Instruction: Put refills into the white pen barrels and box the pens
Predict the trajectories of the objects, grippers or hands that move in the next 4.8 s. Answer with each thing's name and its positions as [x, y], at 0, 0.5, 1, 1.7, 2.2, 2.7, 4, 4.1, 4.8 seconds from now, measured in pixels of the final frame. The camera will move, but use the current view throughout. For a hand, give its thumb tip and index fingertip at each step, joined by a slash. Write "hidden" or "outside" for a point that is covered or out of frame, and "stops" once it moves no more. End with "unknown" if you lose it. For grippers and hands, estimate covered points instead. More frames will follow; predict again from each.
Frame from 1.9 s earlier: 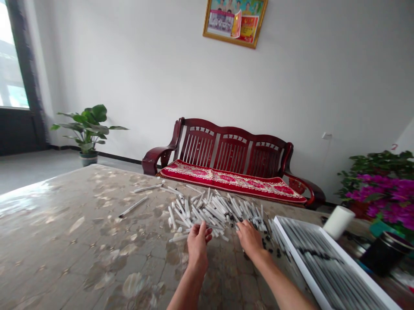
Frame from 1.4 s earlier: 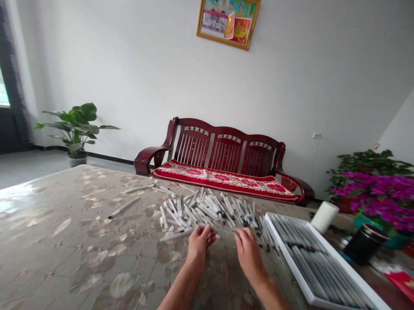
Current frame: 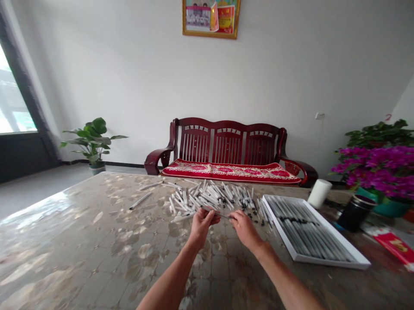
white pen barrel: [211, 211] [217, 214] [217, 218] [246, 207] [302, 229] hidden hidden hidden hidden
left hand: [216, 211]/[213, 212] [216, 212]/[213, 215] [218, 215]/[215, 217] [216, 219]/[214, 212] [217, 219]/[217, 215] [224, 222]/[221, 220] [210, 205]/[208, 210] [207, 205]/[207, 210] [202, 203]/[202, 209]
right hand: [231, 221]/[226, 220] [229, 213]/[228, 213] [227, 213]/[231, 221] [250, 200]/[252, 205] [298, 227]/[303, 227] [285, 213]/[286, 218] [218, 213]/[214, 212] [225, 209]/[222, 207] [228, 209]/[227, 211]

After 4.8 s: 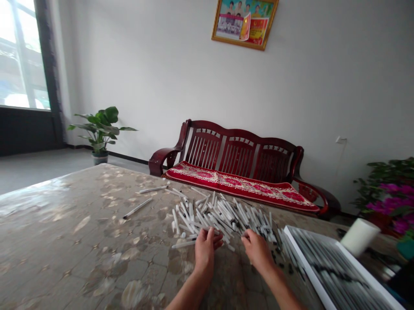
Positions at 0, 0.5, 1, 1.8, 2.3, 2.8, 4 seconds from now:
white pen barrel: [208, 234] [208, 233] [209, 233] [214, 233] [216, 234] [216, 232] [224, 237]
left hand: [215, 225]/[213, 233] [209, 227]/[209, 231] [213, 224]/[211, 231] [223, 231]/[220, 235] [222, 231]/[220, 233] [223, 232]/[220, 233] [233, 238]/[227, 239]
right hand: [244, 237]/[241, 240] [244, 251]/[241, 255] [246, 252]/[243, 255] [250, 234]/[250, 238] [268, 243]/[262, 241] [247, 239]/[243, 238] [239, 238]/[235, 245]

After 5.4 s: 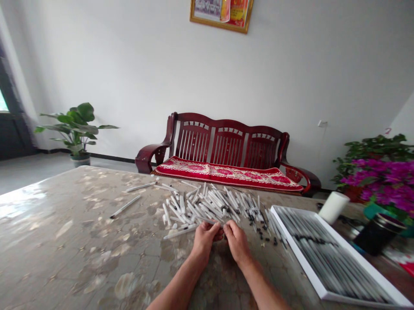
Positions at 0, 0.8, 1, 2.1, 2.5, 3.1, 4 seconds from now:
white pen barrel: [214, 224] [217, 226] [221, 225] [195, 218] [200, 218] stops
left hand: [223, 221]/[218, 225] [226, 225]/[222, 227] [222, 220]/[225, 232] [199, 211]/[199, 215] [203, 212]/[202, 215] [207, 213]/[206, 217] [209, 213]/[207, 218]
right hand: [224, 224]/[224, 232] [229, 221]/[228, 234] [236, 221]/[238, 235] [226, 223]/[218, 216] [224, 223]/[216, 224] [233, 230]/[226, 224] [230, 228]/[226, 230]

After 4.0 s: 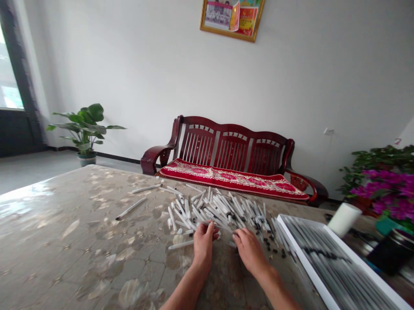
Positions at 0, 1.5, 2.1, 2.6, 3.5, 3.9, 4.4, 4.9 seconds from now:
white pen barrel: [209, 225] [221, 228] [233, 233] [348, 263] hidden hidden hidden hidden
white pen barrel: hidden hidden hidden hidden [237, 214] [238, 222] [214, 224] [210, 225]
left hand: [215, 220]/[213, 224] [227, 228]/[223, 230] [235, 238]/[231, 231] [225, 229]/[219, 226] [221, 229]/[218, 228] [219, 236]/[223, 227] [221, 229]/[222, 229] [213, 218]/[213, 224]
right hand: [236, 236]/[232, 238] [236, 240]/[232, 239] [246, 228]/[243, 230] [331, 242]/[342, 249] [246, 224]/[245, 224] [246, 232]/[244, 235] [241, 225]/[241, 228] unknown

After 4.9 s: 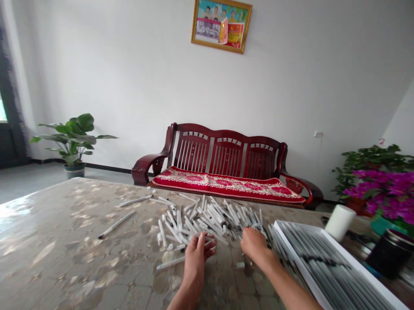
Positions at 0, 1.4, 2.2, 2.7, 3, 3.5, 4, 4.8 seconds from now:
white pen barrel: [203, 238] [216, 242] [207, 239] [209, 241] [210, 241] [212, 243] [213, 245] [214, 246]
left hand: [206, 230]/[206, 236] [221, 242]/[221, 245] [213, 238]/[211, 239] [215, 240]/[213, 240] [216, 240]/[215, 240] [220, 239]/[216, 241] [221, 240]/[218, 244] [222, 240]/[219, 247]

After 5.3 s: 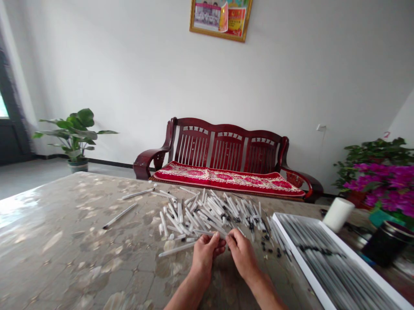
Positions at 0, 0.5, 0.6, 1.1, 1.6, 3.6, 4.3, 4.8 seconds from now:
white pen barrel: [213, 235] [215, 235] [218, 234] [225, 249] [207, 228] [354, 261] hidden hidden
left hand: [222, 232]/[218, 239] [225, 234]/[220, 237] [228, 235]/[224, 237] [228, 238]/[228, 248] [213, 226]/[208, 228] [214, 235]/[212, 228] [219, 233]/[214, 231] [219, 231]/[214, 232]
right hand: [228, 233]/[226, 242] [230, 230]/[230, 247] [234, 227]/[234, 247] [238, 231]/[237, 240] [237, 243]/[234, 241] [337, 245]/[344, 253] [318, 243]/[317, 247] [237, 212]/[240, 211]

